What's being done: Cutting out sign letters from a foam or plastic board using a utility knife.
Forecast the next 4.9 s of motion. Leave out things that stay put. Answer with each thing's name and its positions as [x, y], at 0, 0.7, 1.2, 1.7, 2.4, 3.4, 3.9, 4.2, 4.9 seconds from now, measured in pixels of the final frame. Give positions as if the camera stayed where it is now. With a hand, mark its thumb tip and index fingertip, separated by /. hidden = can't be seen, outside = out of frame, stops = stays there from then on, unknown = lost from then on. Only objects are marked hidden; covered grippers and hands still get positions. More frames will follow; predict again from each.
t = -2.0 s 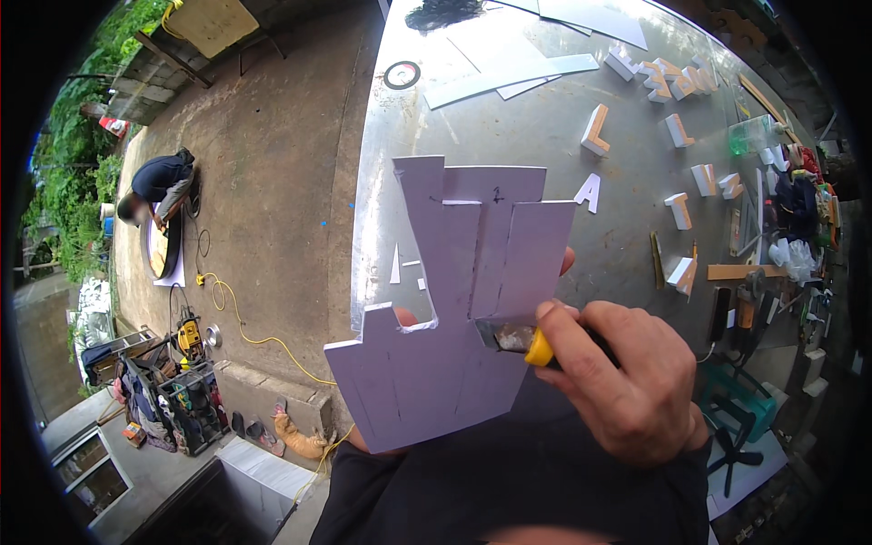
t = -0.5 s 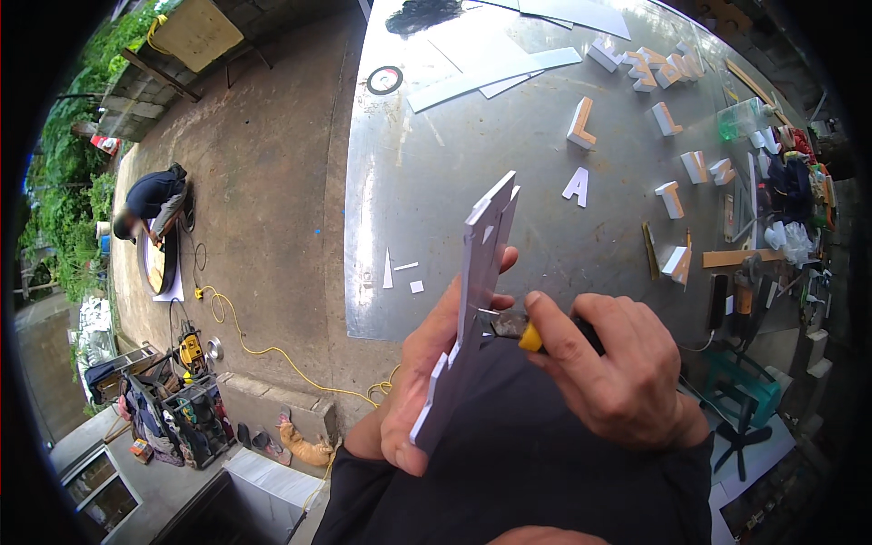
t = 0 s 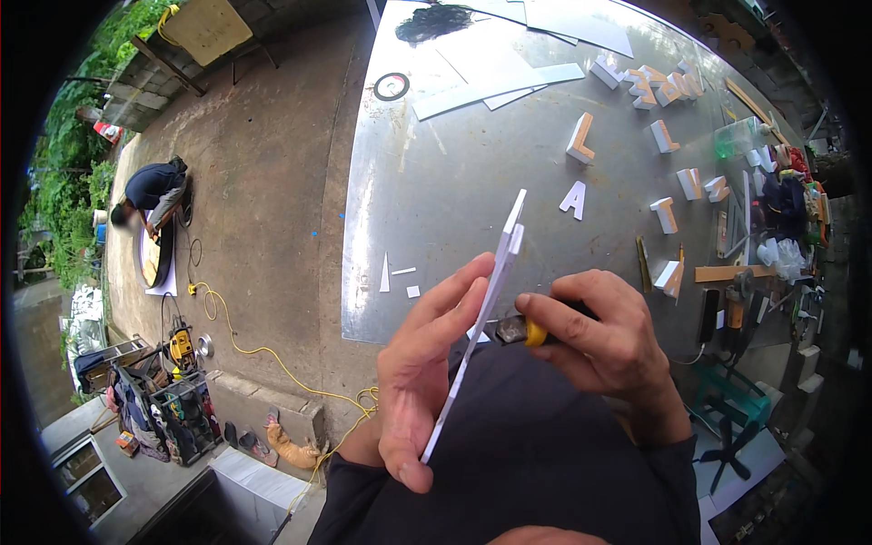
white foam board sheet: [477, 327] [515, 333] [539, 338] [570, 352] [564, 349] [492, 265] [492, 269] [493, 267] [420, 315]
yellow and black utility knife: [537, 331] hidden hidden hidden hidden [644, 305] [551, 343] stops
left hand: [409, 471]/[479, 281] [475, 505]/[493, 309] [510, 329]/[511, 279] [554, 378]/[561, 339] [553, 375]/[558, 337] [465, 311]/[476, 272] [479, 331]/[480, 299] [481, 333]/[479, 296] [424, 269]/[479, 215]
right hand: [535, 347]/[524, 297] [537, 354]/[528, 310] [559, 343]/[568, 309] [574, 372]/[580, 333] [585, 338]/[568, 296] [661, 303]/[645, 252] [538, 374]/[550, 306] [539, 373]/[549, 304] [542, 356]/[553, 280]

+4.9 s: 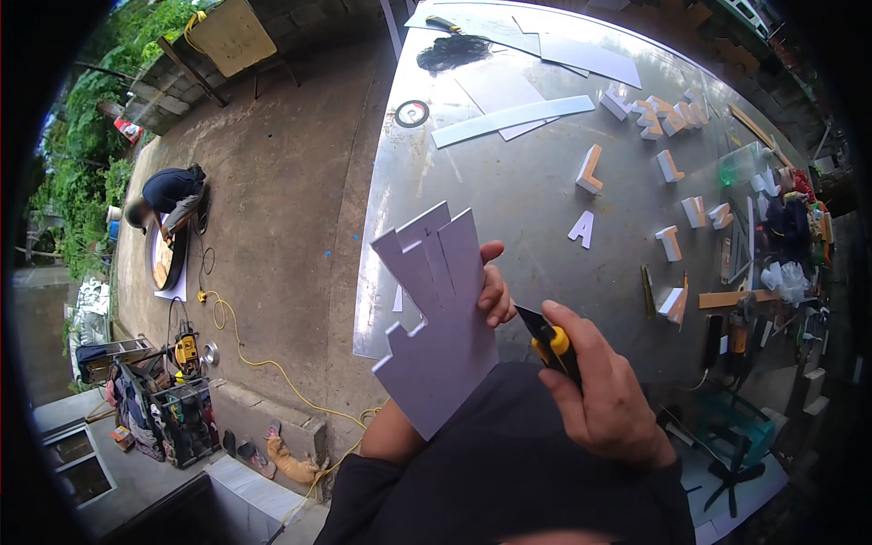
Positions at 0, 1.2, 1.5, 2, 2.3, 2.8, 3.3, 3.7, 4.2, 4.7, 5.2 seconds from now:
white foam board sheet: [439, 327] [432, 354] [448, 357] [457, 365] [459, 371] [455, 357] [448, 358] [453, 334] [438, 315] [421, 297] [428, 303]
yellow and black utility knife: [556, 349] [490, 358] [502, 355] [538, 372] [535, 370] [529, 369] [518, 371] [529, 355] [498, 343] [476, 340] [476, 348]
left hand: [445, 284]/[497, 239] [441, 313]/[476, 237] [466, 340]/[488, 269] [450, 302]/[506, 247] [450, 344]/[496, 246] [458, 322]/[490, 269] [408, 440]/[460, 272] [437, 457]/[435, 304] [454, 368]/[406, 288] [386, 306]/[373, 304] [384, 316]/[360, 317]
right hand: [550, 367]/[562, 297] [517, 394]/[495, 345] [526, 378]/[501, 339] [536, 388]/[512, 348] [538, 392]/[511, 354] [524, 383]/[503, 352] [517, 385]/[492, 357] [529, 374]/[498, 341] [502, 360]/[460, 332] [483, 358]/[437, 329] [483, 367]/[432, 340]

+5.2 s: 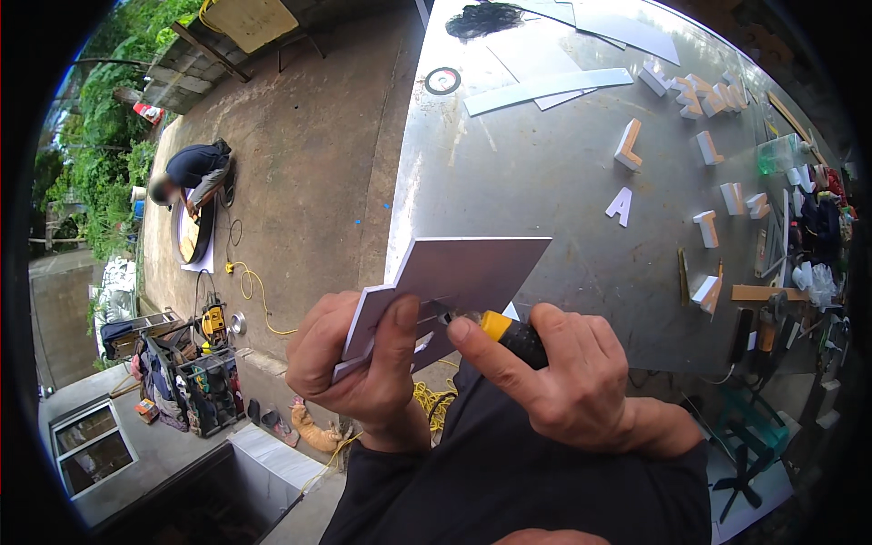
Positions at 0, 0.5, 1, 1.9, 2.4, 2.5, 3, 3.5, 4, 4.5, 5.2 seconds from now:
white foam board sheet: [456, 283] [448, 293] [526, 261] [559, 246] [557, 244] [556, 244] [554, 251] [543, 249] [554, 261] [546, 265] [488, 227]
left hand: [408, 297]/[381, 298] [437, 309]/[407, 301] [551, 387]/[565, 364] [586, 372]/[581, 318] [593, 386]/[596, 342] [593, 387]/[596, 343] [593, 398]/[598, 357] [588, 383]/[594, 346] [580, 365]/[593, 330] [543, 323]/[545, 281] [503, 303]/[502, 259]
right hand: [514, 353]/[460, 324] [523, 350]/[470, 319] [549, 307]/[566, 259] [569, 288]/[572, 262] [573, 280]/[582, 258] [571, 280]/[580, 258] [565, 285]/[573, 266] [566, 284]/[573, 262] [570, 300]/[570, 270] [560, 306]/[567, 275] [530, 324]/[537, 288]

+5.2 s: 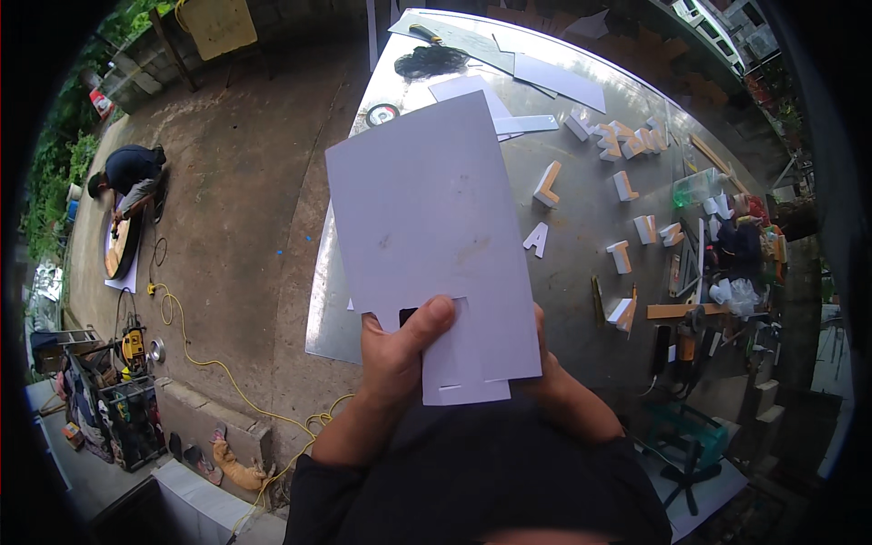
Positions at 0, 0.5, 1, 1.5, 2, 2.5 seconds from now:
white foam board sheet: [433, 238] [403, 222] [394, 212] [379, 219] [404, 276] [439, 274]
yellow and black utility knife: hidden [537, 312] [534, 310] [534, 308] [567, 328] [542, 354]
white foam letter T: hidden hidden [471, 301] [482, 306] [500, 318] [481, 334]
left hand: [446, 304]/[441, 271] [414, 257]/[406, 232] [432, 272]/[412, 243] [392, 262]/[389, 241] [416, 302]/[405, 297] [436, 290]/[470, 342]
right hand: [464, 331]/[470, 299] [483, 345]/[513, 313] [490, 316]/[524, 296] [497, 317]/[525, 299] [517, 339]/[548, 320] [504, 339]/[532, 336]

